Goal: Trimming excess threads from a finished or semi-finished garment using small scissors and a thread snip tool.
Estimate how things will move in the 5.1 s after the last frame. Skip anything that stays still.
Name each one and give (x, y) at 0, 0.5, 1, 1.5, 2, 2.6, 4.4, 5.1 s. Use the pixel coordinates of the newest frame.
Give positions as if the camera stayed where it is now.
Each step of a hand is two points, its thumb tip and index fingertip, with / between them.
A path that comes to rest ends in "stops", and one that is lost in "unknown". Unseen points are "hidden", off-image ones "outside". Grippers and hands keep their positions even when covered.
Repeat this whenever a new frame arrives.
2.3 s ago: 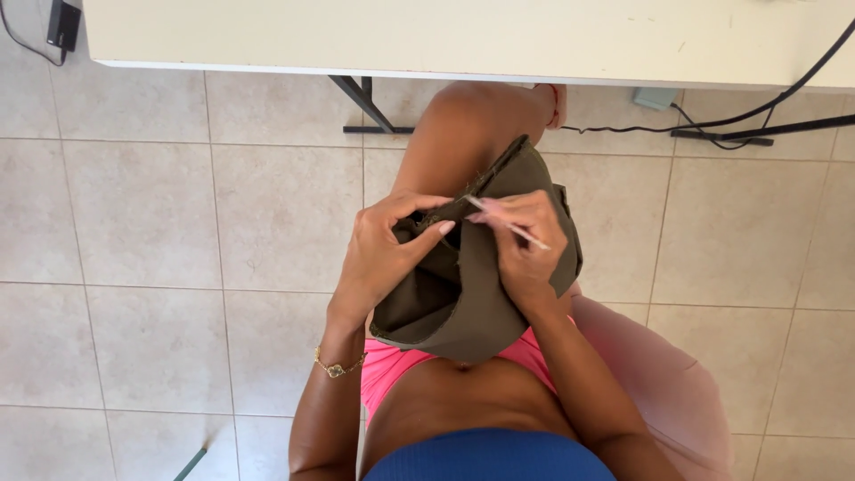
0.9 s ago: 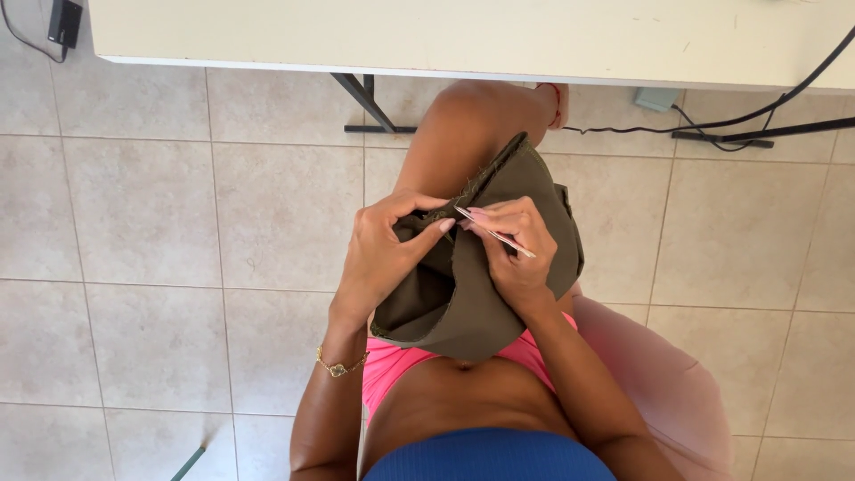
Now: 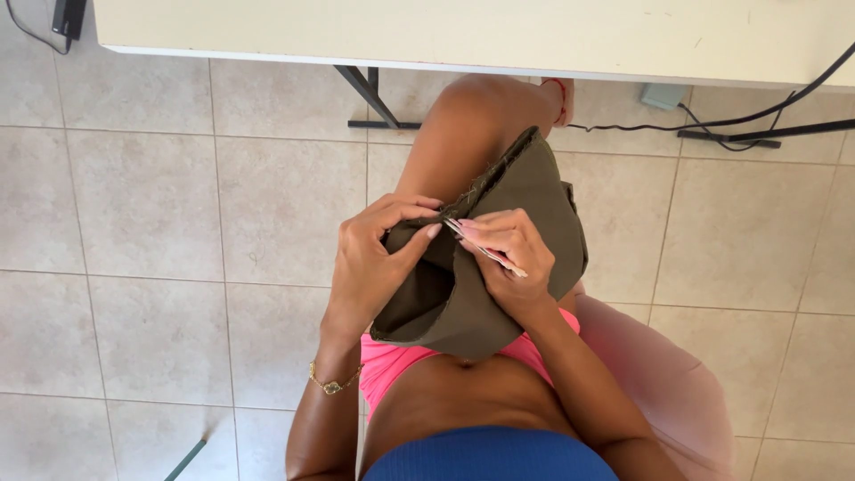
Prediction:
olive green garment: (478, 261) (475, 261) (475, 258) (470, 257) (472, 250) (472, 246) outside (629, 354)
pink metal tweezers: (486, 249) (516, 239) (468, 257) (477, 254) (453, 259) (471, 267) (660, 18) (660, 18)
left hand: (441, 223)/(440, 216) (437, 226)/(434, 215) (413, 225)/(423, 218) (404, 233)/(413, 210) (398, 263)/(393, 259) (394, 273)/(393, 268) outside (692, 368)/(698, 292)
right hand: (462, 236)/(465, 232) (499, 219)/(501, 220) (447, 244)/(445, 243) (455, 243)/(455, 239) (431, 257)/(432, 249) (454, 258)/(455, 258) outside (695, 334)/(694, 293)

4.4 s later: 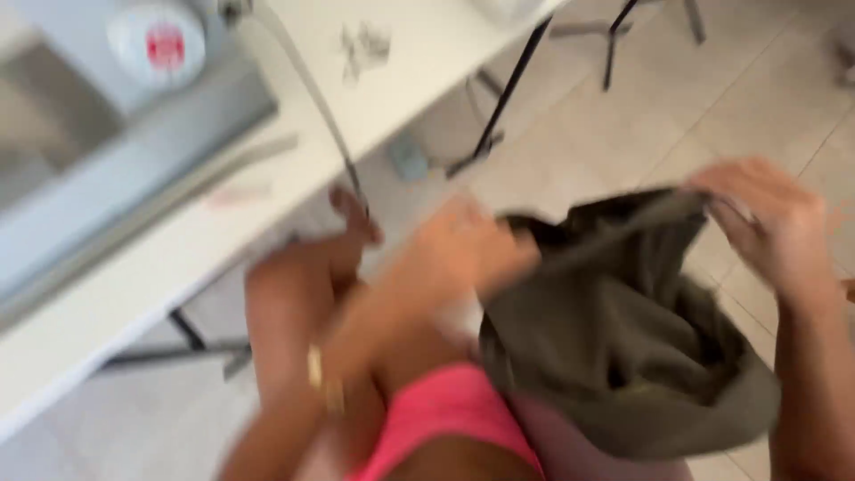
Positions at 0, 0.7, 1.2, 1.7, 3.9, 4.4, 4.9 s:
olive green garment: (625, 327) (434, 337) (351, 377) (399, 314) (285, 361) (297, 321) (342, 337)
left hand: (513, 228)/(510, 232) (372, 331)/(374, 280) (270, 428)/(248, 388) (356, 407)/(353, 380) (212, 352)/(229, 370) (254, 361)/(276, 360) (259, 376)/(275, 363)
right hand: (716, 186)/(701, 175) (485, 281)/(474, 255) (390, 291)/(393, 290) (421, 268)/(427, 266) (372, 299)/(373, 280) (292, 275)/(275, 199) (355, 246)/(344, 240)

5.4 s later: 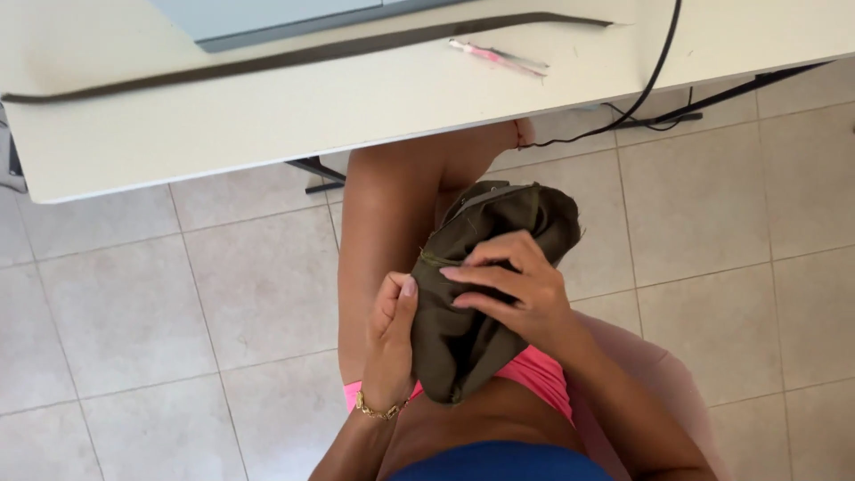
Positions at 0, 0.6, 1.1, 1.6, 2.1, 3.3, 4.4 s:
olive green garment: (484, 283) (477, 287) (475, 280) (445, 302) (448, 306) (448, 317) (442, 329)
left hand: (408, 280)/(416, 307) (399, 283)/(410, 291) (394, 275)/(409, 279) (399, 263)/(415, 265) (396, 258)/(409, 276) (403, 255)/(424, 259) (422, 266)/(433, 263)
right hand: (452, 296)/(450, 274) (454, 285)/(456, 277) (459, 299)/(457, 298) (435, 272)/(432, 269) (470, 236)/(471, 235) (438, 260)/(441, 247) (448, 243)/(450, 237)

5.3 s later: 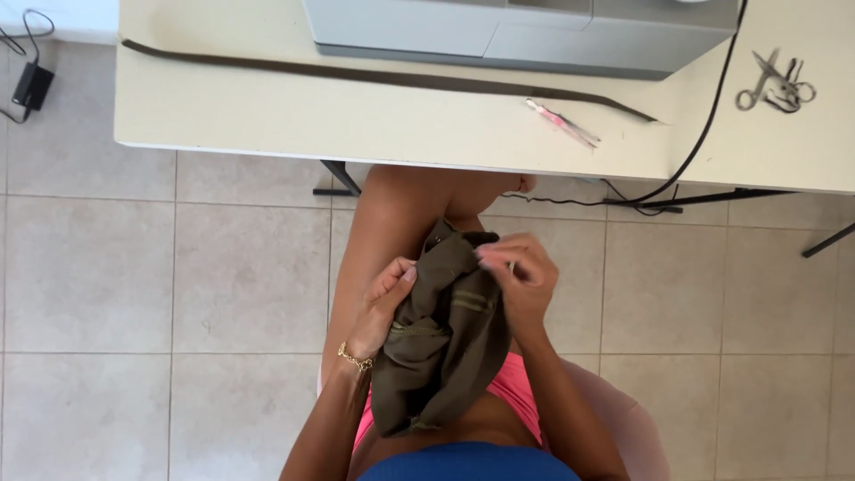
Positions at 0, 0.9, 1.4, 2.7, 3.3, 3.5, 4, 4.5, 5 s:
olive green garment: (438, 334) (438, 331) (436, 330) (441, 327) (447, 315) (447, 319) (438, 300) (442, 328) (439, 312)
left hand: (407, 270)/(420, 274) (401, 264)/(409, 266) (413, 267)/(421, 273) (406, 259)/(417, 262) (395, 281)/(399, 262) (403, 284)/(402, 255) (351, 328)/(359, 299) (373, 358)/(372, 348) (394, 362)/(371, 317)
right hand: (478, 255)/(479, 252) (461, 264)/(465, 262) (442, 274)/(445, 273) (450, 269)/(451, 267) (759, 99)/(758, 107) (431, 84)/(433, 86) outside (315, 229)/(293, 225) (415, 245)/(420, 245)

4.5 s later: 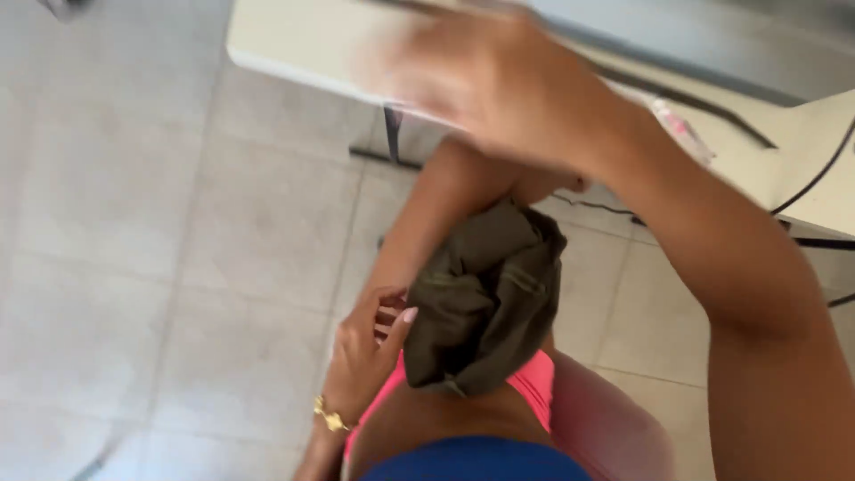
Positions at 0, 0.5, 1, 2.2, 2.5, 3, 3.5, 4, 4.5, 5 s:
olive green garment: (484, 297) (493, 279) (587, 274) (595, 309) (636, 314) (617, 357) (544, 360) (572, 294) (572, 309) (569, 306)
left hand: (411, 309)/(407, 299) (441, 317)/(423, 268) (530, 296)/(546, 284) (507, 137)/(493, 159) (547, 369)/(580, 271) (539, 336)/(537, 328) (586, 264)/(600, 232) (550, 293)/(555, 269) (541, 433)/(583, 391) (572, 318)/(577, 307)
right hand: (416, 162)/(398, 151) (486, 208)/(489, 210) (698, 279)/(702, 302) (697, 342)/(699, 339) (705, 260)/(708, 269) (726, 202)/(688, 238) (603, 381)/(553, 366) (643, 298)/(588, 277) (613, 271)/(635, 287) (610, 292)/(601, 282)

